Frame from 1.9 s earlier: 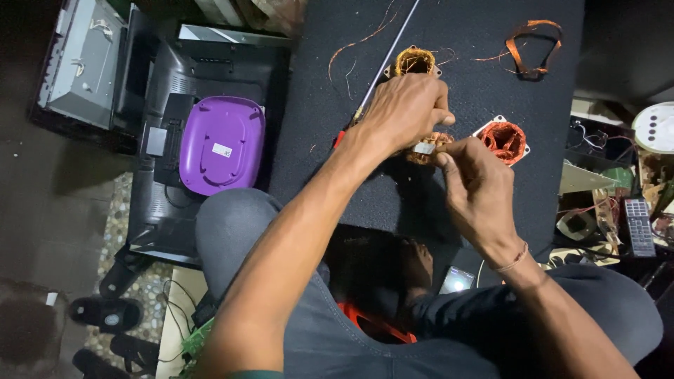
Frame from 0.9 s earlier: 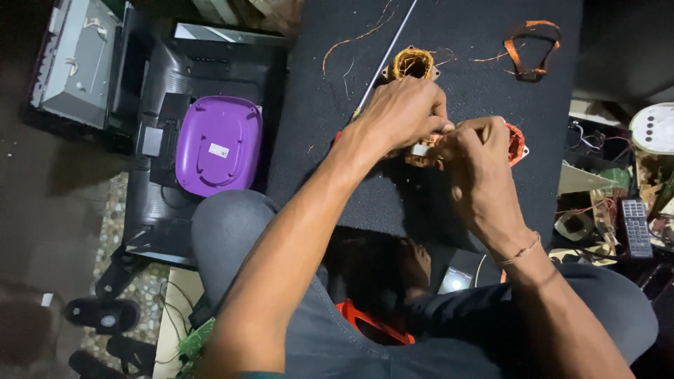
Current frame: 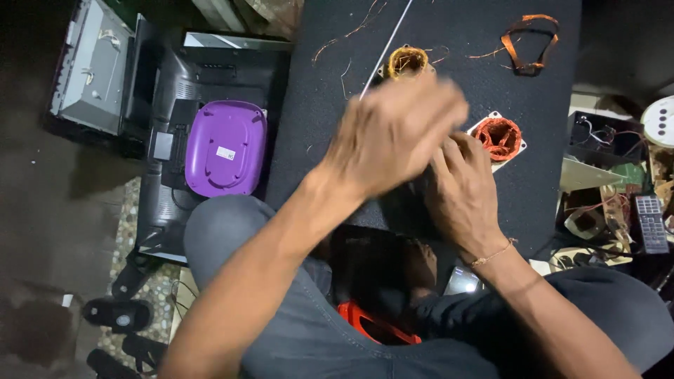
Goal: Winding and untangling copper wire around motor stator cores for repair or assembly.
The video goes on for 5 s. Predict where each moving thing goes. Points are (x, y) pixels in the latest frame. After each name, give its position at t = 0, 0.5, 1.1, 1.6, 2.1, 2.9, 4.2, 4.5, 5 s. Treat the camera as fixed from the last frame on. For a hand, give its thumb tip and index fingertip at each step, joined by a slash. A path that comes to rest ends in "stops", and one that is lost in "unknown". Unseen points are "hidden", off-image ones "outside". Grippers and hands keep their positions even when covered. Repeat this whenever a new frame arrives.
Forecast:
long thin copper wire strand: (356, 29) (355, 33) (363, 42) (364, 38) (360, 37) (370, 39) (457, 142) (477, 125) (472, 129)
left hand: (456, 112)/(446, 111) (419, 157)/(430, 134) (426, 151)/(428, 143) (417, 148)/(418, 145) (419, 149)/(416, 146) (414, 143)/(413, 142) (415, 122)/(418, 125) (420, 121)/(425, 124) (418, 116)/(423, 118)
right hand: (437, 156)/(430, 145) (435, 155)/(431, 153) (437, 154)/(435, 145) (420, 122)/(414, 121) (428, 109)/(427, 106) (423, 107)/(421, 105) (436, 145)/(440, 144) (458, 132)/(454, 133) (475, 135)/(471, 129)

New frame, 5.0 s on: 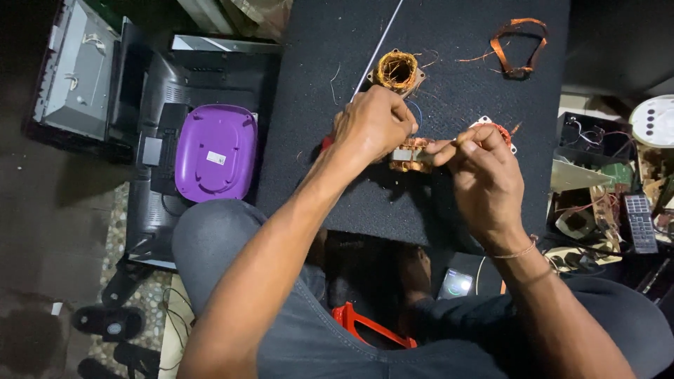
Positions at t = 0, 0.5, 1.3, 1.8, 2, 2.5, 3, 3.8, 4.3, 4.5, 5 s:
long thin copper wire strand: (463, 139) hidden hidden hidden hidden hidden hidden hidden hidden hidden (444, 101)
left hand: (409, 124)/(414, 127) (414, 125)/(401, 114) (403, 187)/(401, 147) (396, 175)/(403, 147) (394, 170)/(403, 145) (396, 174)/(403, 148) (402, 179)/(412, 147) (415, 167)/(419, 152) (420, 153)/(427, 141) (424, 154)/(428, 140) (420, 135)/(424, 140)
right hand: (466, 145)/(462, 139) (494, 132)/(500, 121) (517, 136)/(541, 117) (415, 212)/(406, 201) (398, 208)/(408, 177) (397, 192)/(398, 170) (406, 190)/(407, 196) (445, 157)/(440, 159) (438, 132)/(440, 139) (440, 133)/(443, 137) (439, 146)/(444, 141)

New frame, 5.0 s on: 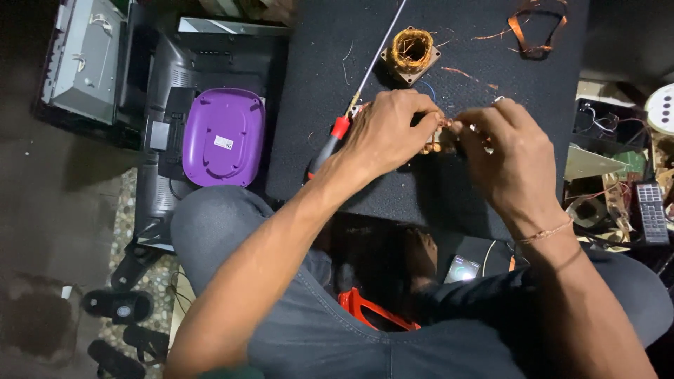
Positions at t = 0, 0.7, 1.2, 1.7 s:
copper-wound stator with grey core: (437, 138) (432, 141) (427, 150) (431, 160)
long thin copper wire strand: (461, 76) (438, 98) hidden hidden
left hand: (436, 111)/(439, 118) (426, 119)/(427, 132) (437, 130)/(443, 130) (441, 143)/(446, 140)
right hand: (455, 123)/(460, 118) (434, 156)/(435, 157) (422, 164)/(419, 157) (476, 134)/(452, 121)

